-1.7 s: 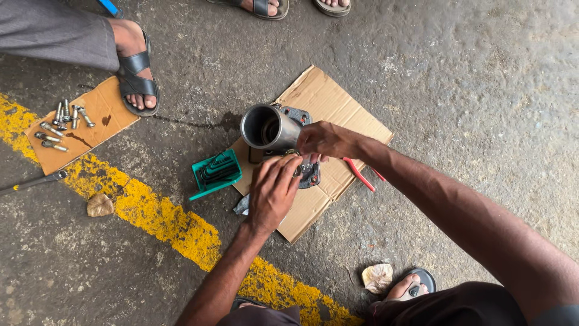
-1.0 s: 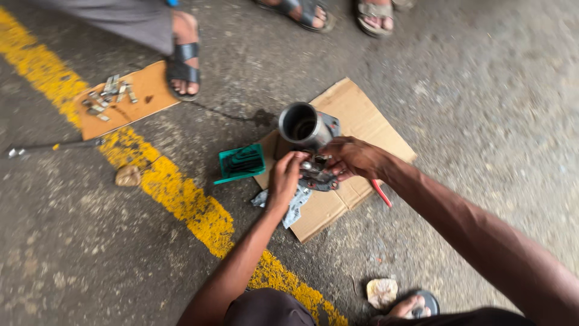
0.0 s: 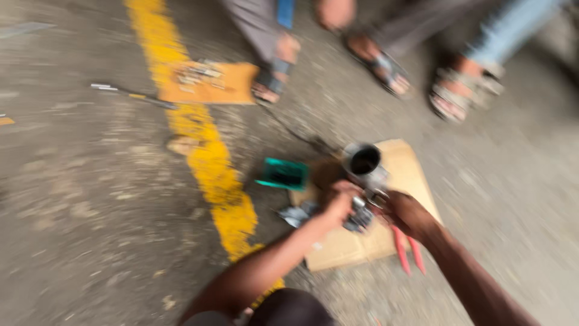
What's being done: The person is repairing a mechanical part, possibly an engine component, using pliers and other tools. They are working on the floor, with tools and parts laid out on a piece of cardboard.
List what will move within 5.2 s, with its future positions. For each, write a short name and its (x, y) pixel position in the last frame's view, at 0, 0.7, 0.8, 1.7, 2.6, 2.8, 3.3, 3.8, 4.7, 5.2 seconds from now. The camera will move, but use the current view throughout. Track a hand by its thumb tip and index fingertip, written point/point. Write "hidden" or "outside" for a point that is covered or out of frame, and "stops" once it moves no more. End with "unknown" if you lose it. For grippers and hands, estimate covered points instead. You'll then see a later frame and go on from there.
ring-topped metal valve linkage: (376, 197) (372, 189) (373, 185) (372, 186) (373, 183) (374, 182) (376, 178) (377, 178) (375, 178) (372, 185)
left hand: (357, 191)/(360, 191) (361, 179)/(363, 180) (362, 179)/(365, 180) (361, 182)/(365, 183) (363, 178)/(370, 178) (360, 169)/(364, 168) (374, 173)/(374, 169) (379, 183)/(382, 164) (380, 183)/(379, 160) (326, 224)/(325, 200)
right hand: (386, 196)/(374, 196) (387, 174)/(377, 174) (392, 176)/(383, 175) (385, 196)/(376, 182) (384, 186)/(379, 178) (389, 176)/(385, 175) (385, 175)/(382, 173) (379, 189)/(382, 178) (379, 188)/(379, 170) (385, 287)/(385, 280)

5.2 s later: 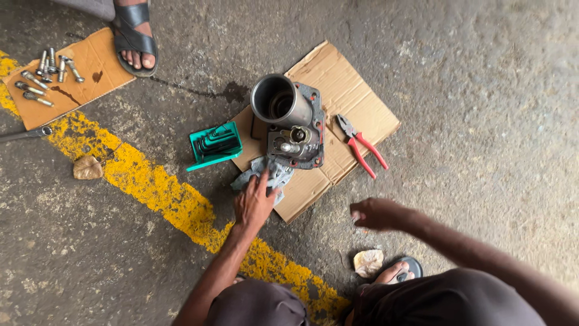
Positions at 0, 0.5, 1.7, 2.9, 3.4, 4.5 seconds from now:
light blue-grey rag: (266, 174) (280, 179) (228, 222) (329, 176) stops
larger black hex key: (252, 129) (252, 129) (252, 129) hidden hidden (325, 124)
left hand: (276, 189)/(265, 166) (279, 194)/(269, 172) (197, 210)/(210, 203) (261, 123)/(262, 120) (253, 127)/(248, 123) (278, 146)/(283, 133)
right hand: (353, 222)/(352, 214) (311, 197)/(308, 186) (277, 181)/(262, 172) (330, 162)/(332, 155) (335, 139)/(331, 135) (337, 136)/(329, 139)

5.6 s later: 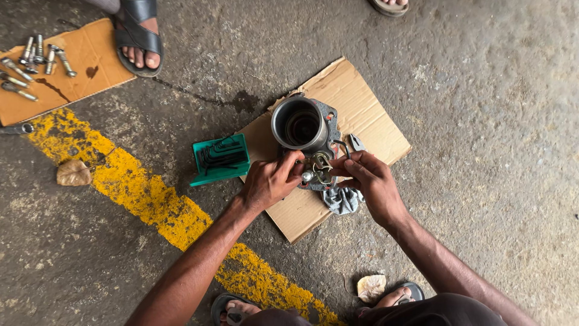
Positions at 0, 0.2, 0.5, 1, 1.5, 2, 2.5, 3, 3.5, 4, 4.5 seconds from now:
larger black hex key: (345, 148) (345, 146) (348, 144) (351, 143) (350, 143) (349, 144) (332, 164) (312, 194) (299, 213) (302, 219) (302, 219)
left hand: (298, 168)/(299, 158) (299, 170)/(299, 158) (301, 171)/(302, 156) (303, 169)/(304, 155) (302, 169)/(303, 154) (303, 169)/(304, 152) (299, 165)/(308, 146) (261, 177)/(270, 174) (264, 187)/(265, 174) (295, 203)/(285, 181) (294, 207)/(294, 192)
right hand: (351, 161)/(341, 164) (351, 159)/(341, 162) (352, 156)/(342, 160) (354, 156)/(344, 161) (355, 158)/(344, 163) (353, 160)/(343, 163) (345, 175)/(338, 172) (365, 183)/(359, 181) (306, 212)/(305, 200) (317, 218)/(310, 199) (328, 204)/(317, 202)

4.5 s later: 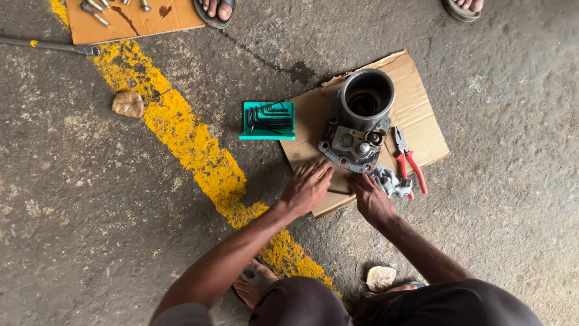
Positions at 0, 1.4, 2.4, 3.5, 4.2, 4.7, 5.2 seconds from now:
thin black hex key: hidden (349, 176) (379, 137) (381, 141) (386, 139) (390, 138) (394, 144)
ring-topped metal valve linkage: (375, 138) (375, 138) (370, 134) (373, 135) (366, 141) (371, 145) (373, 154)
left hand: (330, 180)/(332, 166) (344, 171)/(344, 167) (354, 133)/(372, 125) (357, 144)/(376, 128) (374, 152)/(367, 126) (378, 153)/(372, 130) (381, 157)/(377, 130)
right hand: (360, 186)/(349, 182) (365, 189)/(357, 179) (390, 148)/(390, 145) (393, 144)/(390, 143) (402, 137)/(396, 131) (408, 139)/(401, 132) (411, 145)/(400, 140)

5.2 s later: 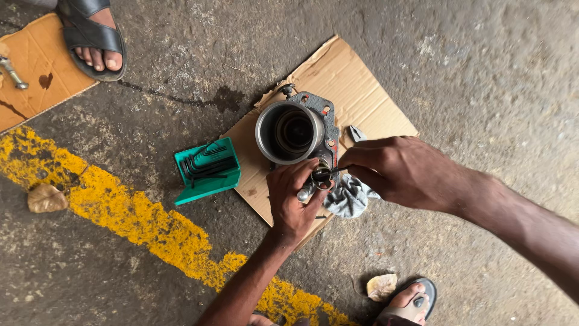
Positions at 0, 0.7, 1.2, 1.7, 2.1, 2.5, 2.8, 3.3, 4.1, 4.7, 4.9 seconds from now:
left hand: (329, 184)/(313, 160) (327, 182)/(316, 159) (330, 181)/(317, 157) (331, 178)/(319, 157) (330, 179)/(317, 158) (332, 179)/(324, 149) (331, 181)/(327, 152) (327, 179)/(324, 152) stops
right hand: (351, 178)/(340, 170) (354, 171)/(344, 159) (359, 173)/(346, 159) (356, 172)/(346, 156) (354, 191)/(344, 177) (348, 193)/(338, 177) (349, 190)/(339, 179) (350, 178)/(352, 174) (347, 173)/(331, 162) (357, 180)/(330, 166) (354, 171)/(327, 163)

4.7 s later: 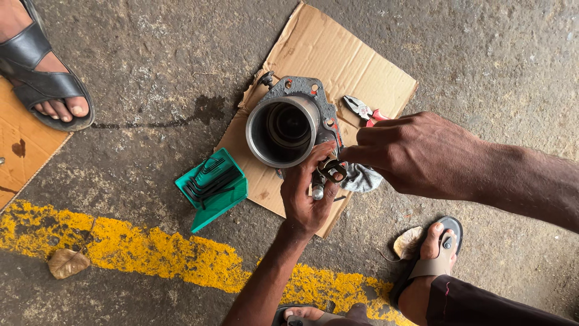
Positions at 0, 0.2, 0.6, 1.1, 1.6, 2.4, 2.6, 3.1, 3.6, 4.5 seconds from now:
thin black hex key: (337, 163) (338, 161) (332, 152) (338, 168) (346, 166) (358, 163) (358, 162) (352, 165) (335, 166) (338, 166)
left hand: (339, 175)/(328, 147) (339, 175)/(328, 147) (340, 171)/(324, 142) (341, 176)/(315, 152) (335, 181)/(325, 155) (339, 176)/(336, 148) (335, 177)/(334, 145) (333, 178)/(337, 147) (330, 176)/(332, 146) (332, 174)/(331, 144)
right hand: (374, 164)/(341, 155) (370, 157)/(337, 154) (362, 142)/(330, 143) (355, 174)/(345, 168) (361, 193)/(349, 182) (374, 176)/(357, 165) (371, 171)/(355, 168) (368, 178)/(357, 171) (354, 179)/(348, 169) (349, 180)/(345, 173)

